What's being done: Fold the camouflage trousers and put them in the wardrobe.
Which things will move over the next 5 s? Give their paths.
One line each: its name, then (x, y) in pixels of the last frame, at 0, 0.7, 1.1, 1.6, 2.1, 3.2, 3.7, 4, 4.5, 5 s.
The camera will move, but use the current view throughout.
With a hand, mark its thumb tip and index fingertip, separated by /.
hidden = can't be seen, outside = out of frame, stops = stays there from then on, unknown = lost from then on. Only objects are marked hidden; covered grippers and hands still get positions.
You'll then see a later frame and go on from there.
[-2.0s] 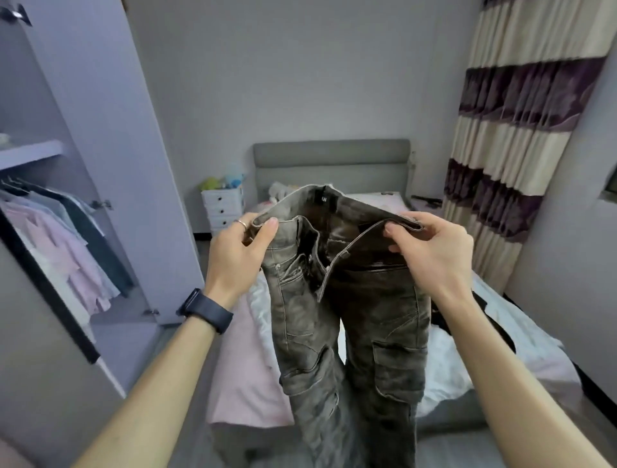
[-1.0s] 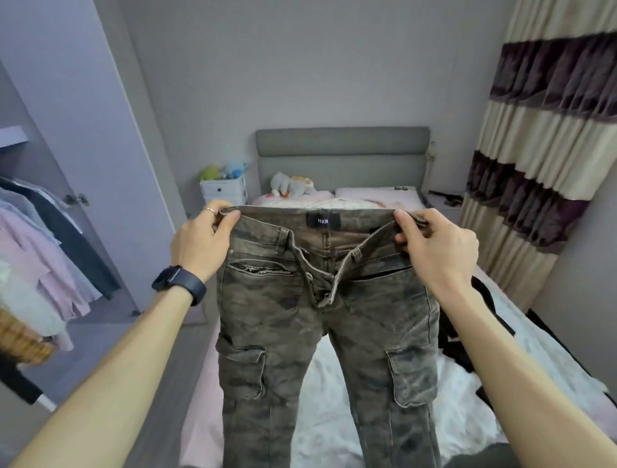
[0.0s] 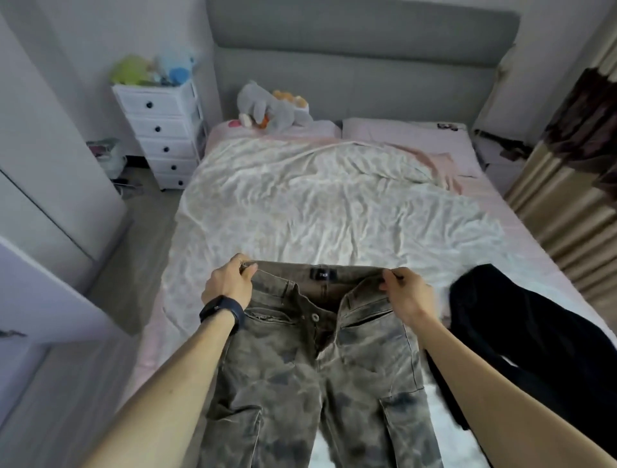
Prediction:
camouflage cargo trousers: (320, 376) (314, 396) (346, 455) outside outside outside outside outside outside outside
left hand: (252, 261)/(249, 268) (296, 372)/(293, 349) outside outside outside outside outside outside outside outside
right hand: (388, 268)/(385, 274) (373, 433)/(376, 403) outside outside outside outside outside outside outside outside

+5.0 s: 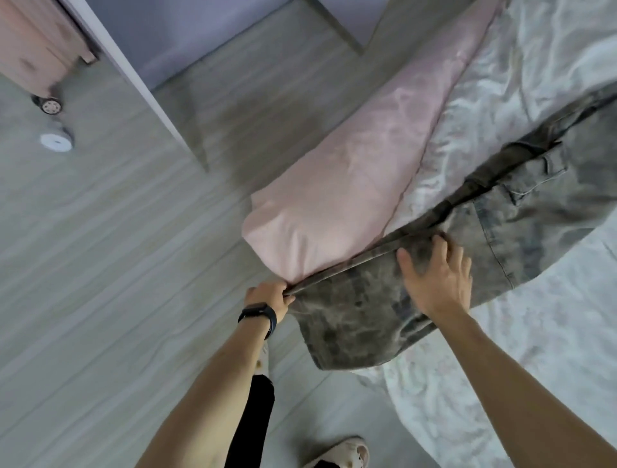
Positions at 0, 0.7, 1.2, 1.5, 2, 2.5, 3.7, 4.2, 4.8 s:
camouflage cargo trousers: (482, 232) (520, 230) (519, 223) (516, 218) (510, 226) (532, 221) (553, 198) (548, 189) (523, 214)
left hand: (291, 293)/(287, 293) (456, 230)/(447, 211) (452, 213)/(451, 212) (426, 241)/(419, 239) (407, 250)/(404, 243) (513, 182)/(482, 179) (592, 119)/(582, 117) (602, 104)/(592, 91) (492, 225)/(521, 208)
right hand: (402, 251)/(436, 237) (499, 270)/(506, 273) (535, 260)/(528, 273) (485, 286)/(482, 281) (486, 297)/(476, 300) outside/(592, 234) outside outside (478, 258)/(501, 247)

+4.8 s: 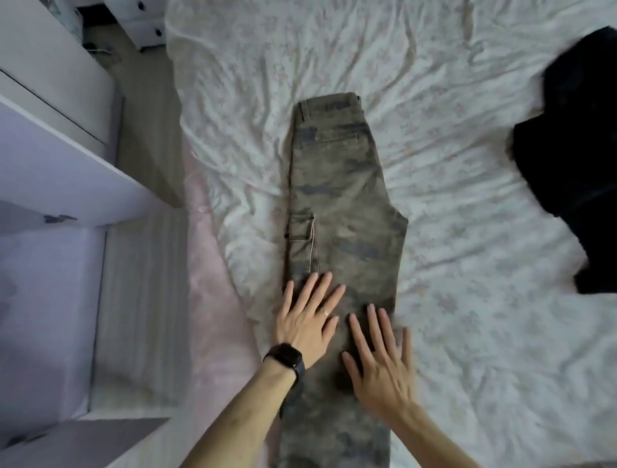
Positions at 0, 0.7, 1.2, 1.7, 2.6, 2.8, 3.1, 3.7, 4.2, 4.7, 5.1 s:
camouflage cargo trousers: (342, 280) (342, 314) (342, 351) (338, 459) outside outside outside outside (348, 451) (331, 291) (336, 245)
left hand: (332, 317)/(335, 283) outside outside outside outside outside outside outside (256, 376)/(250, 392) (268, 211)/(267, 220) (280, 168)/(274, 174)
right hand: (350, 353)/(357, 317) outside outside outside outside outside outside outside (461, 392)/(455, 386) (389, 202)/(396, 225) (374, 150)/(378, 160)

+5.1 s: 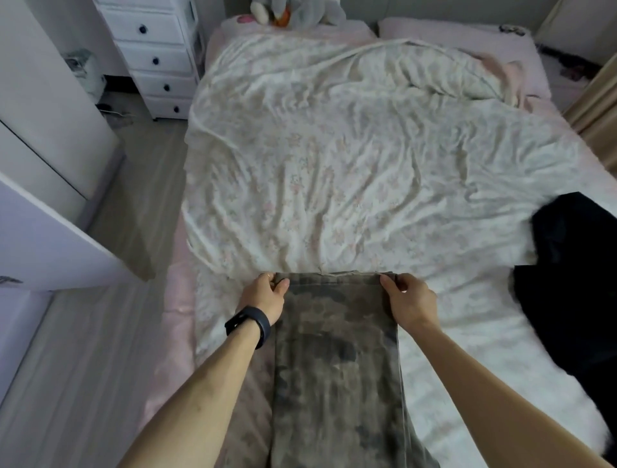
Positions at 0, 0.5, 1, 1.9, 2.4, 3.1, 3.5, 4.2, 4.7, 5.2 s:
camouflage cargo trousers: (337, 376) (342, 393) (341, 422) (337, 412) (339, 410) outside outside outside outside outside
left hand: (285, 276)/(276, 277) (325, 345)/(310, 307) (330, 441)/(321, 392) outside outside outside outside outside outside outside
right hand: (386, 273)/(389, 284) (364, 323)/(379, 296) (354, 423)/(364, 382) outside outside outside outside outside outside outside

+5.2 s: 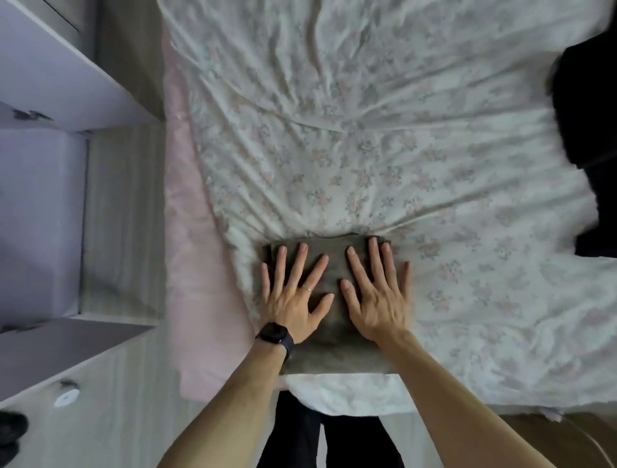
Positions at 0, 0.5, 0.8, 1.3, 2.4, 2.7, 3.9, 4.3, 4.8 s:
left hand: (327, 296)/(320, 259) (329, 291)/(322, 254) (340, 257)/(331, 231) (344, 265)/(333, 247) unknown
right hand: (348, 282)/(356, 250) (343, 279)/(353, 248) (370, 372)/(405, 355) (353, 358)/(360, 369) unknown

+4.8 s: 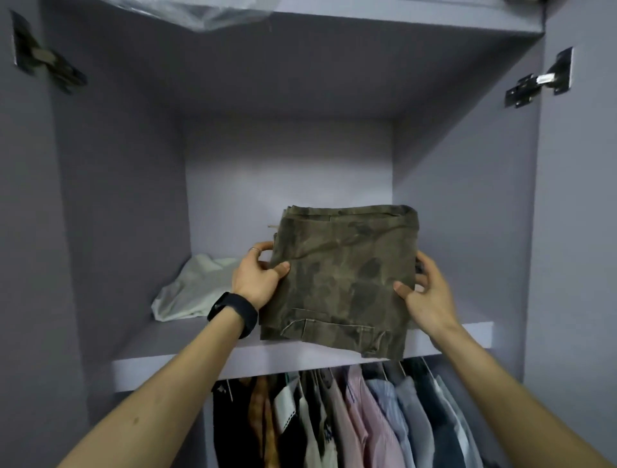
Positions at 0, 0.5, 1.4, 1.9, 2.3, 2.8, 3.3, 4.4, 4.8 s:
camouflage cargo trousers: (344, 280) (366, 219) (378, 242) (373, 248) (375, 250) (376, 257) (374, 244) hidden hidden
left hand: (289, 261)/(278, 247) (336, 192)/(331, 185) (374, 220)/(372, 219) (372, 239)/(361, 237) (368, 237)/(356, 236) (367, 244)/(358, 242) (359, 236)/(359, 239) outside unknown
right hand: (396, 281)/(407, 248) (394, 226)/(408, 217) (390, 248)/(395, 254) (378, 235)/(382, 229) (378, 233)/(385, 234) (368, 246)/(371, 238) (367, 241)/(370, 238) outside unknown

